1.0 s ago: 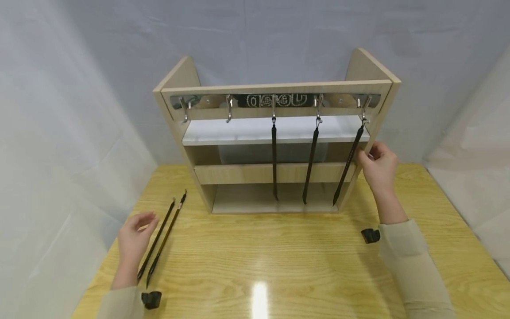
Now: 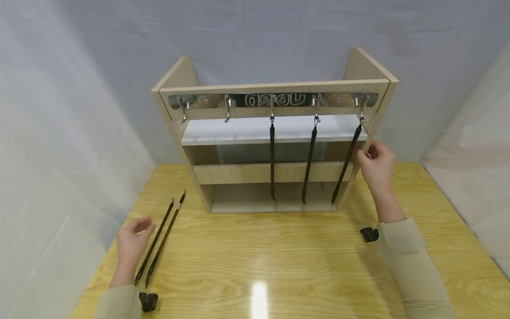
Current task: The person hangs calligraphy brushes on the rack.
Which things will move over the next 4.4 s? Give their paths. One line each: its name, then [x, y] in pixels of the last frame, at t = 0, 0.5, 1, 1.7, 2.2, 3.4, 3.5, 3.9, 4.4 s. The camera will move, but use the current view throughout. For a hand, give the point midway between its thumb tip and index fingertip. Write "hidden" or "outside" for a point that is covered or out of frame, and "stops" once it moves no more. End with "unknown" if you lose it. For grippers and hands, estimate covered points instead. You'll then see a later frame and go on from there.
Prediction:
left hand: [150, 219] [151, 221] [150, 224] [151, 229] [151, 234] [152, 238] stops

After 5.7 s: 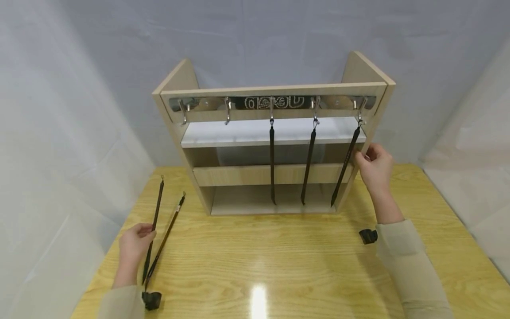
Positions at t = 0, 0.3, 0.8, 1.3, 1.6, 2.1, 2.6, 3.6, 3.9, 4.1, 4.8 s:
dark calligraphy brush: [153, 231] [154, 228] [155, 220] [162, 213] [163, 210] [168, 205] [172, 199] [193, 190] [199, 187] [204, 186] [216, 180]
left hand: [152, 226] [153, 223] [153, 218] [160, 212] [161, 210] [166, 207] [171, 203] [191, 197] [197, 196] [201, 194] [213, 189]

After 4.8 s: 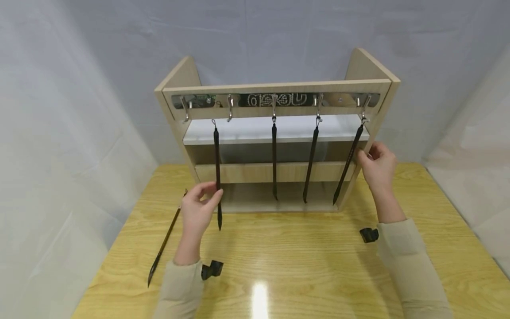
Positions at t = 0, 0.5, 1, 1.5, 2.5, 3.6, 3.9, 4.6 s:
dark calligraphy brush: [218, 178] [226, 176] [232, 176] [229, 177] stops
left hand: [215, 186] [222, 187] [227, 187] [225, 187] stops

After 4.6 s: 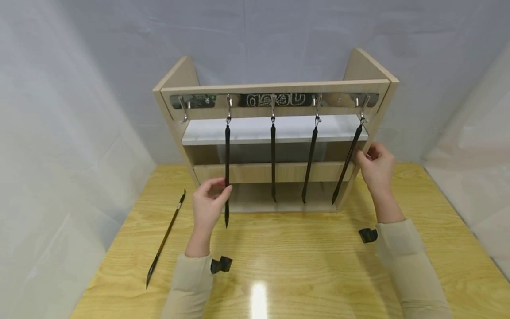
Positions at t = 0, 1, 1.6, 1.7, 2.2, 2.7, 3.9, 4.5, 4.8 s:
dark calligraphy brush: [227, 175] [235, 166] [236, 164] stops
left hand: [224, 183] [231, 177] [232, 174] [233, 173] [232, 173] [230, 175] [214, 185] [203, 191] [196, 196]

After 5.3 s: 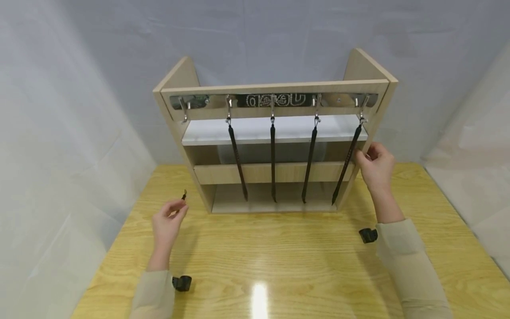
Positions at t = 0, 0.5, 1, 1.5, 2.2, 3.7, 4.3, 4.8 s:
left hand: [182, 203] [170, 209] [162, 216] [162, 220] [166, 230] stops

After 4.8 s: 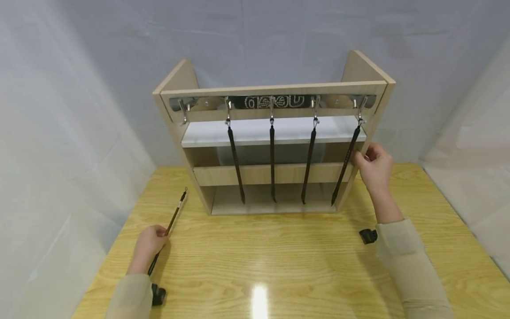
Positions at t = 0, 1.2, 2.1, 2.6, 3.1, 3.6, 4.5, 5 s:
brown calligraphy brush with white label: [167, 235] [166, 217] [170, 206] [175, 201] [177, 197] [177, 193] [184, 186] [185, 185]
left hand: [163, 233] [163, 218] [168, 211] [173, 208] [176, 206] [177, 203] [185, 199] [187, 197]

